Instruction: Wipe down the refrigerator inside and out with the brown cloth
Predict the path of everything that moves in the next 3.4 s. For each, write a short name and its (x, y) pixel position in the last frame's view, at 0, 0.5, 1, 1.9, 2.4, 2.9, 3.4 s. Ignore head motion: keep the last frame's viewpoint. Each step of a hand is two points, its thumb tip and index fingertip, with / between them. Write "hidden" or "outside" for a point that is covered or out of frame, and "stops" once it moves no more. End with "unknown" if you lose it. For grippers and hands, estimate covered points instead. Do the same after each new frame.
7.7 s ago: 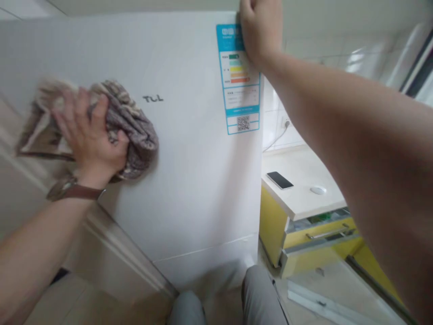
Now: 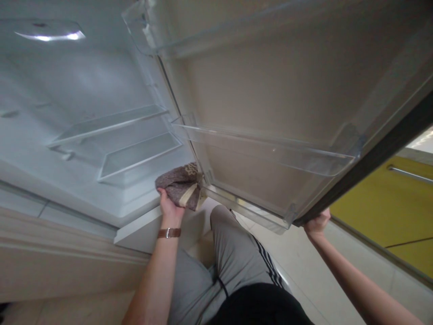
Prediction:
brown cloth: (181, 186) (195, 182) (190, 180) (197, 182) (208, 193) (219, 203) (197, 183)
left hand: (165, 185)/(177, 180) (197, 184)/(195, 182) (192, 183)/(189, 179) (195, 184)/(195, 183) unknown

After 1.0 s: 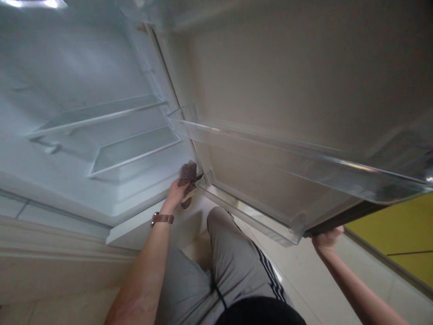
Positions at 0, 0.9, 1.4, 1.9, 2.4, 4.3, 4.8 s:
brown cloth: (189, 180) (197, 182) (208, 194) (219, 205) (197, 183) (209, 207) (257, 254)
white upper refrigerator door: (288, 104) (288, 104) (290, 104) (288, 103) (282, 98) (292, 95) (292, 94)
right hand: (316, 217)/(322, 226) (318, 217)/(321, 222) (318, 217)/(320, 221) (318, 217)/(321, 224) (322, 216)/(321, 220) (322, 216)/(322, 223) (324, 215)/(322, 217)

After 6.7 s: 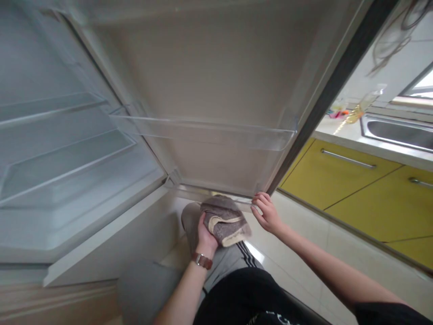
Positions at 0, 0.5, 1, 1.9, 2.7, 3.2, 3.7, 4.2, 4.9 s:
brown cloth: (225, 220) (215, 212) (203, 206) (180, 192) (179, 187) (206, 200) (182, 190) (187, 188) (205, 190)
left hand: (207, 211)/(213, 207) (198, 206)/(205, 203) unknown
right hand: (252, 207)/(250, 207) (246, 211)/(249, 208) (245, 213)/(248, 210) (243, 213)/(248, 211) (242, 214)/(247, 213) (242, 216)/(247, 215) (242, 214)/(247, 213) (247, 203)/(252, 199) (247, 201)/(253, 196)

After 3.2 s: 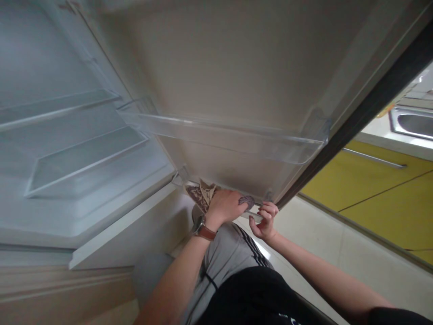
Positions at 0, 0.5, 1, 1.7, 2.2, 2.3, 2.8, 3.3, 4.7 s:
brown cloth: (216, 198) (192, 187) (197, 185) (214, 188) (205, 189) (216, 189) (233, 197) (200, 185) (205, 189)
white upper refrigerator door: (233, 77) (230, 75) (230, 72) (225, 69) (222, 66) (224, 64) (219, 74) (223, 74) (224, 78)
left hand: (245, 201)/(238, 205) (211, 185)/(207, 189) (219, 182)/(214, 185) (236, 184)/(232, 186) (232, 187)/(229, 190) (243, 190)/(239, 192) (243, 186)/(241, 194) (213, 185)/(214, 186) (219, 188)/(220, 190)
right hand: (252, 216)/(258, 215) (253, 214)/(258, 213) (257, 203)/(264, 199) (258, 201)/(265, 196) (258, 201)/(265, 197) (258, 201)/(265, 196) (254, 208)/(261, 205) (256, 206)/(263, 203) (258, 208)/(263, 203)

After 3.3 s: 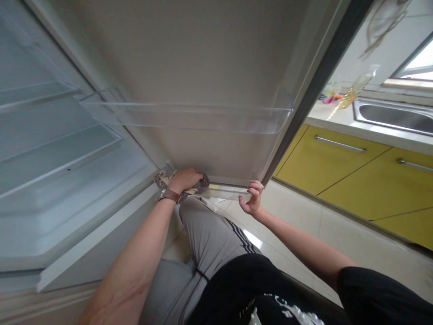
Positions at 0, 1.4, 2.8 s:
left hand: (198, 180)/(200, 182) (204, 183)/(206, 185) (209, 183)/(203, 184)
right hand: (241, 197)/(247, 193) (244, 198)/(248, 193) (263, 194)/(272, 184)

